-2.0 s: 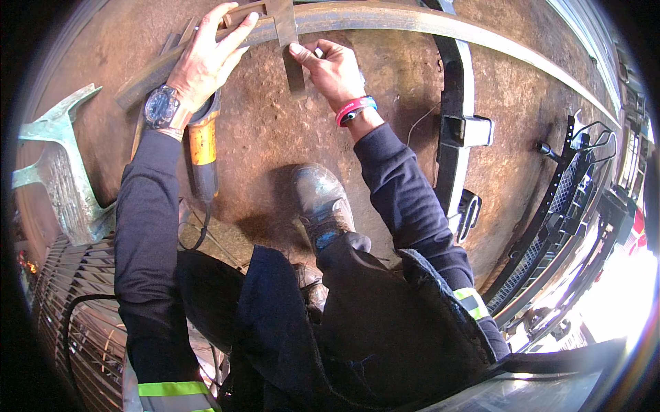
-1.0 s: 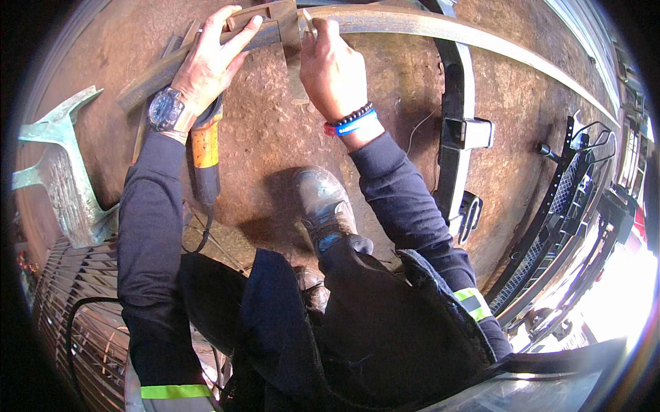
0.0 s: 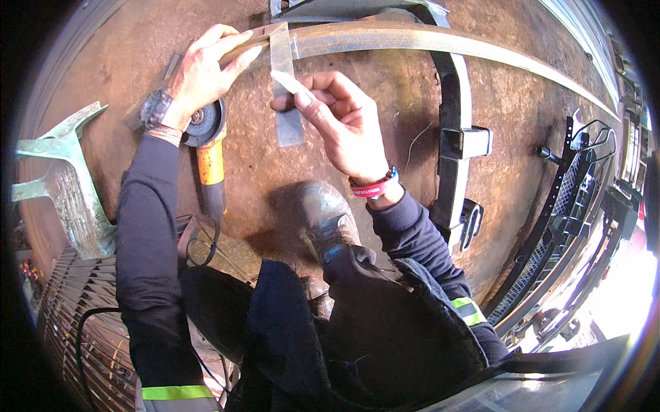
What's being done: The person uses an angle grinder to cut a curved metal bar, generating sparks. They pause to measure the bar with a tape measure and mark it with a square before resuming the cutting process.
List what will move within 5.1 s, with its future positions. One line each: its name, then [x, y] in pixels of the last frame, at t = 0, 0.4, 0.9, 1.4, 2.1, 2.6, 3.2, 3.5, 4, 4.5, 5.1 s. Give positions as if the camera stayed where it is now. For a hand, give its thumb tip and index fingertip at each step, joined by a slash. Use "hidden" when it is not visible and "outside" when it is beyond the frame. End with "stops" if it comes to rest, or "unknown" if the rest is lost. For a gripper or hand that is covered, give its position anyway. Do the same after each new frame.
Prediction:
metal try square: [283, 67] [275, 46] [306, 30] [285, 53] [287, 55] [287, 55] [288, 63] [289, 65] [291, 61] [325, 96] [391, 189]
white marking chalk: [288, 82] [303, 30] [388, 10] [334, 73] [347, 67] [348, 65] [301, 17] [296, 22] hidden hidden [343, 149]
left hand: [252, 56]/[246, 35] [256, 55]/[252, 37] [261, 62]/[262, 42] [261, 63]/[263, 33] [257, 63]/[262, 39] [257, 62]/[263, 36] [257, 63]/[260, 38] [258, 63]/[258, 39] [260, 58]/[264, 37] [299, 112]/[285, 77] [235, 179]/[215, 177]
right hand: [299, 96]/[295, 90] [309, 49]/[305, 44] [387, 28]/[379, 20] [328, 93]/[330, 82] [340, 89]/[343, 77] [340, 86]/[342, 74] outside/[313, 13] [295, 7]/[300, 22] [320, 51]/[327, 59] [318, 137]/[316, 125] [350, 185]/[361, 169]

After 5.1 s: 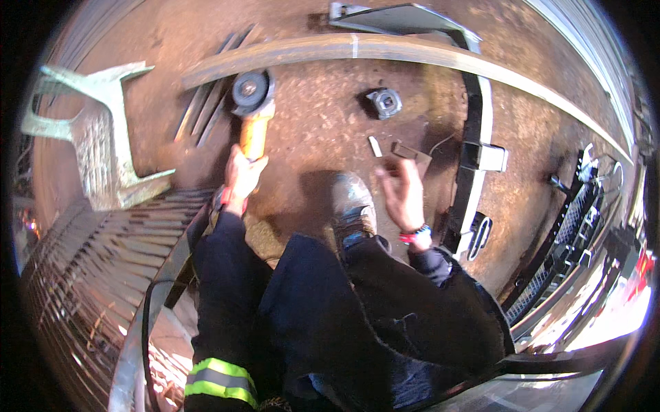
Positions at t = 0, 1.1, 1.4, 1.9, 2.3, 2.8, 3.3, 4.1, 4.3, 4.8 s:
long steel angle bar: [438, 54] [438, 54] [441, 56] [466, 111] stops
yellow angle grinder: [254, 132] [484, 164] [492, 199] [449, 200] [435, 184] [432, 179] [431, 178] [432, 177] stops
left hand: [267, 161]/[247, 156] [398, 200]/[415, 151] [235, 78]/[234, 48] [295, 120]/[304, 92] [288, 115]/[303, 85] stops
right hand: [378, 177]/[389, 165] [466, 176]/[472, 147] [471, 207]/[482, 187] [428, 212]/[445, 188] [416, 200]/[433, 178] [414, 195]/[430, 173] [412, 193]/[430, 170] [412, 191]/[432, 168] [416, 193]/[433, 167] [419, 189]/[434, 165]

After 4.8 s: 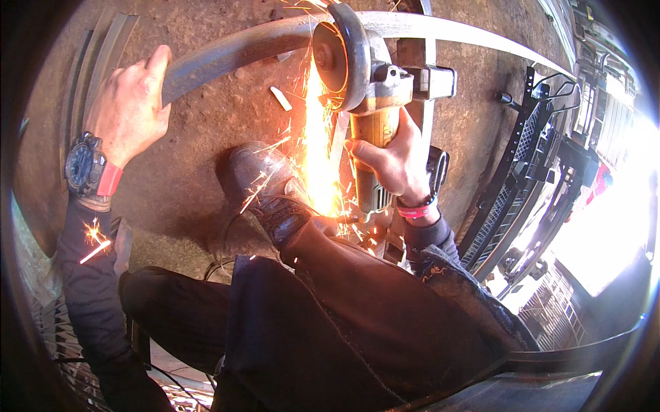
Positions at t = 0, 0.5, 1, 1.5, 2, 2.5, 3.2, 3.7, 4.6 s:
yellow angle grinder: [374, 121] [375, 114] [376, 108] [375, 102] [377, 99] [375, 103] [375, 113] [373, 108] [375, 119]
right hand: [355, 143]/[369, 104] [354, 136]/[369, 97] [353, 128]/[367, 91] [352, 122]/[367, 86] [356, 120]/[370, 84] [357, 124]/[370, 88] [354, 134]/[367, 94] [354, 130]/[367, 94] [353, 139]/[368, 103]

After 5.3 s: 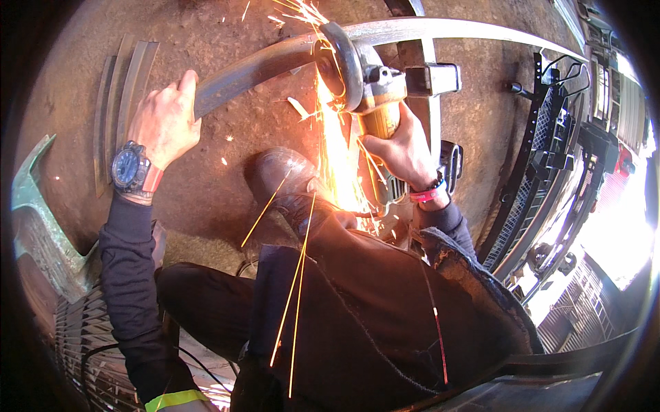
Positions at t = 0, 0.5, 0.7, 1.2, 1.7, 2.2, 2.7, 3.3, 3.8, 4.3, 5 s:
yellow angle grinder: [379, 115] [375, 97] [377, 107] [375, 100] [376, 113] [371, 102] [373, 108] [375, 118] [371, 99] [373, 115] [375, 118]
right hand: [363, 137]/[373, 103] [358, 117]/[371, 86] [361, 127]/[371, 96] [358, 119]/[369, 89] [360, 134]/[372, 100] [355, 125]/[370, 93] [357, 128]/[372, 96] [358, 138]/[374, 105] [355, 121]/[372, 91] [358, 137]/[373, 101] [359, 138]/[375, 103]

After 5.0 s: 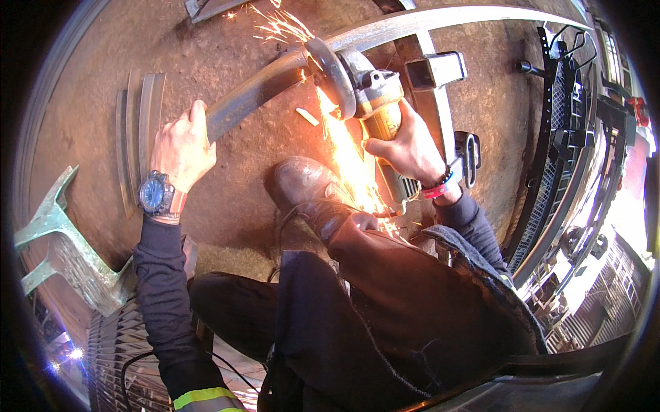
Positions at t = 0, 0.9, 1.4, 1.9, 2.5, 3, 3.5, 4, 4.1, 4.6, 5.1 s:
yellow angle grinder: [381, 118] [379, 114] [373, 103] [379, 118] [380, 114] [379, 114] [377, 109] [378, 113] [377, 113] [380, 98] [399, 133]
left hand: [203, 138]/[200, 108] [203, 139]/[199, 108] [202, 138]/[199, 108] [204, 140]/[200, 109] [206, 138]/[199, 102] [206, 139]/[199, 103] [206, 137]/[199, 103] [209, 136]/[201, 105] [206, 138]/[200, 105] [215, 143]/[202, 111] [240, 132]/[214, 118]
right hand: [367, 140]/[380, 103] [366, 138]/[381, 102] [359, 127]/[376, 92] [364, 141]/[377, 102] [364, 135]/[377, 105] [364, 135]/[380, 102] [361, 130]/[377, 97] [361, 133]/[377, 102] [361, 134]/[377, 102] [367, 121]/[382, 89] [385, 157]/[396, 118]

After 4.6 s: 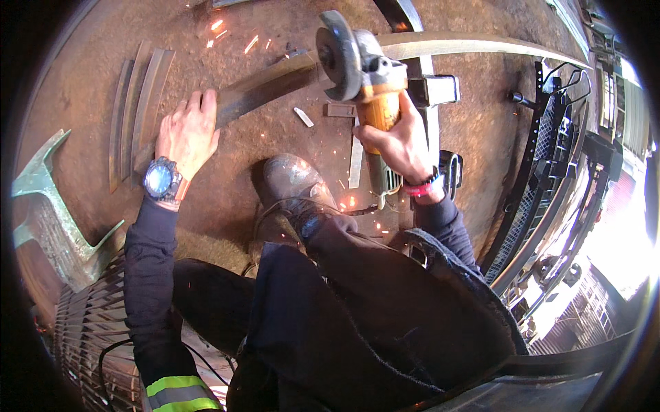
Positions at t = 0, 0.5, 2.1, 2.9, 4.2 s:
long steel angle bar: [402, 45] [399, 48] [397, 56] [402, 55] [433, 54]
yellow angle grinder: [377, 109] [390, 143] [391, 142] [388, 130] [398, 140]
left hand: [213, 127]/[207, 93] [240, 120]/[217, 103] [235, 124]/[212, 109] [234, 125]/[214, 110] [219, 134]/[206, 102]
right hand: [363, 128]/[381, 101] [374, 164]/[389, 130] [375, 158]/[391, 127] [372, 148]/[387, 113] [377, 167]/[402, 130]

